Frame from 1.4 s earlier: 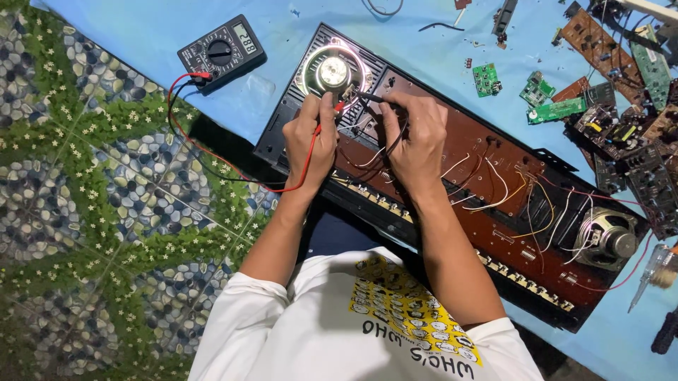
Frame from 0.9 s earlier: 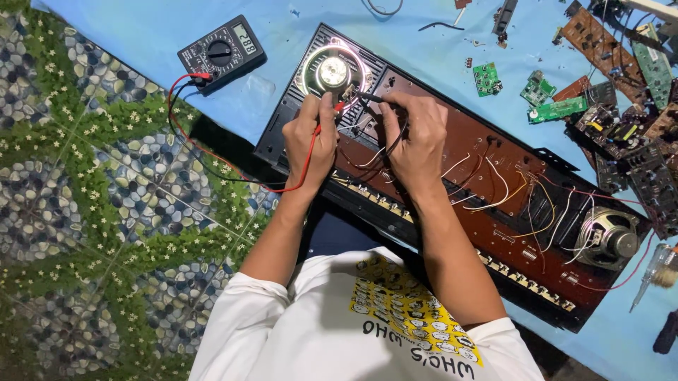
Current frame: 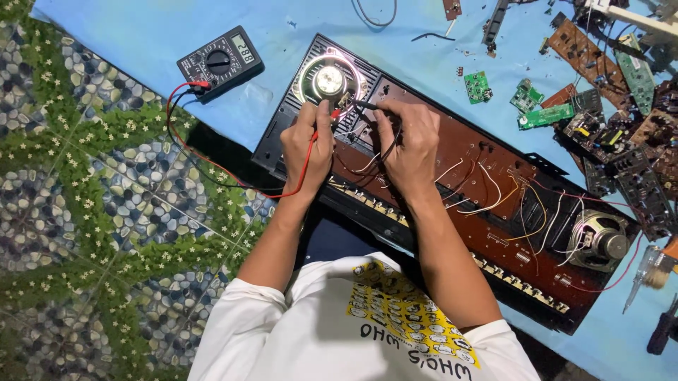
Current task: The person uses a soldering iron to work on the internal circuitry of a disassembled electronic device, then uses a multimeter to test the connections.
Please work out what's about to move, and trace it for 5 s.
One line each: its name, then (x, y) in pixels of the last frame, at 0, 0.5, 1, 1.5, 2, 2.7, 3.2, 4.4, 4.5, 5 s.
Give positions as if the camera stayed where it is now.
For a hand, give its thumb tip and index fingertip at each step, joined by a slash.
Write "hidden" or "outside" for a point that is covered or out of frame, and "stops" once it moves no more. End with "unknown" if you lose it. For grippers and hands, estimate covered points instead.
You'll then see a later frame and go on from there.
red multimeter probe: (334, 114) (335, 113) (343, 75) (345, 86) (339, 89) (345, 90) (345, 84) (351, 80) stops
black multimeter probe: (369, 106) (369, 105) (383, 62) (387, 68) (382, 68) (383, 64) (385, 64) (392, 58) stops
left hand: (323, 104)/(330, 128) (323, 100)/(330, 127) (332, 63)/(336, 92) (334, 68)/(333, 93) (331, 70)/(329, 93) (335, 69)/(334, 91) (334, 64)/(332, 86) (339, 62)/(335, 84) stops
right hand: (377, 110)/(379, 105) (377, 110)/(380, 104) (387, 71)/(389, 62) (391, 73)/(396, 63) (384, 73)/(388, 64) (386, 71)/(389, 62) (389, 69)/(391, 60) (394, 66)/(398, 53) stops

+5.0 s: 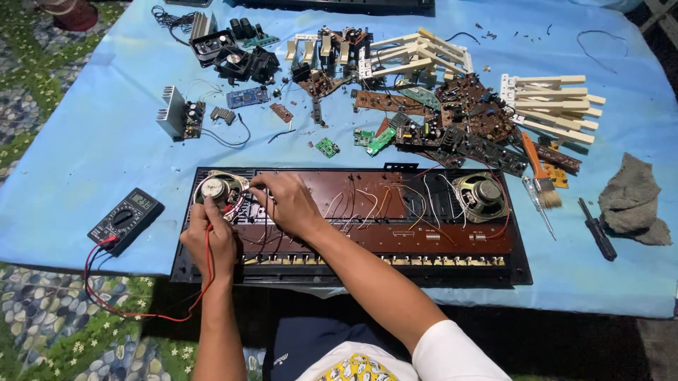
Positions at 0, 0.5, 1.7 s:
red multimeter probe: (227, 210) (225, 208) (206, 212)
black multimeter probe: (251, 186) (249, 186) (259, 170)
left hand: (207, 199)/(218, 220) (204, 199)/(218, 218) (175, 204)/(197, 216)
right hand: (254, 190)/(252, 184) (253, 189)/(251, 183) (259, 173)/(259, 165)

